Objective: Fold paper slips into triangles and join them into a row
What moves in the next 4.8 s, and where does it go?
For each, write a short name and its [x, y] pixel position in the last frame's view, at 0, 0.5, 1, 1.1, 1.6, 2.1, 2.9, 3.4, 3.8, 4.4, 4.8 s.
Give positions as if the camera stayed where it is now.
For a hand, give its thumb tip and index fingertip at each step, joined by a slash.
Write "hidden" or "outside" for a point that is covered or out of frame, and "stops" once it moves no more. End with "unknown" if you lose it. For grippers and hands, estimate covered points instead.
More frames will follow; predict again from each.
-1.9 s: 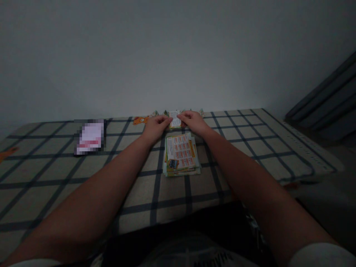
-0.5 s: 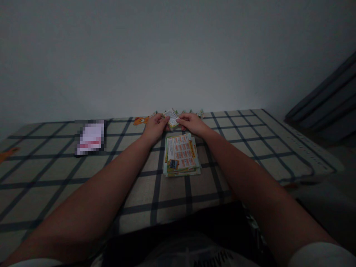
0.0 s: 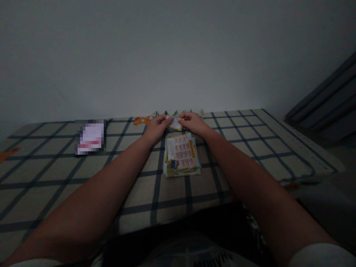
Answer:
left hand: [173, 119]/[172, 123] [173, 119]/[173, 121] [174, 119]/[175, 121] [174, 119]/[175, 120] [175, 121]/[176, 121] [174, 119]/[174, 120] [171, 117]/[171, 120] [171, 118]/[171, 123] [170, 116]/[172, 120] [174, 120]/[176, 116] [174, 119]/[175, 117]
right hand: [178, 122]/[178, 122] [178, 120]/[178, 120] [178, 120]/[179, 122] [178, 120]/[179, 121] [176, 121]/[178, 121] [178, 118]/[182, 121] [178, 115]/[182, 122] [178, 118]/[180, 121] [176, 122]/[181, 116] [173, 131]/[179, 122] [175, 126]/[177, 123]

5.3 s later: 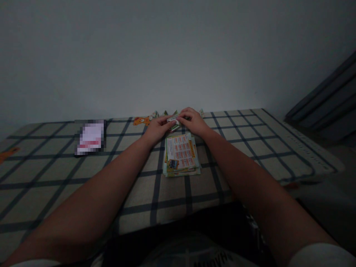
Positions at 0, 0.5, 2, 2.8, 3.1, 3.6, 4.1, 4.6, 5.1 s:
left hand: [178, 123]/[177, 118] [174, 119]/[173, 119] [173, 119]/[173, 118] [174, 121]/[173, 122] stops

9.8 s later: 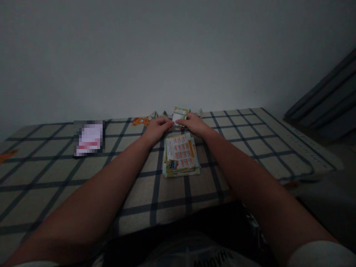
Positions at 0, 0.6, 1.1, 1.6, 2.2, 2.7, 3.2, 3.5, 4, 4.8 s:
green and white paper slip: [179, 116] [177, 119] [178, 119] [173, 114] [175, 119] [174, 120] stops
left hand: [174, 122]/[172, 126] [171, 122]/[168, 126] [174, 128]/[176, 117] [169, 117]/[168, 123] [172, 119]/[170, 124] [170, 117]/[169, 123] [168, 115]/[172, 118] [171, 117]/[173, 117] [172, 119]/[174, 116] [174, 119]/[175, 121]
right hand: [176, 122]/[176, 121] [176, 117]/[177, 122] [178, 115]/[176, 118] [181, 105]/[184, 120] [175, 118]/[177, 115] [176, 119]/[171, 113] [177, 122]/[170, 120] [177, 122]/[169, 121] [175, 118]/[175, 120] [174, 118]/[176, 118]

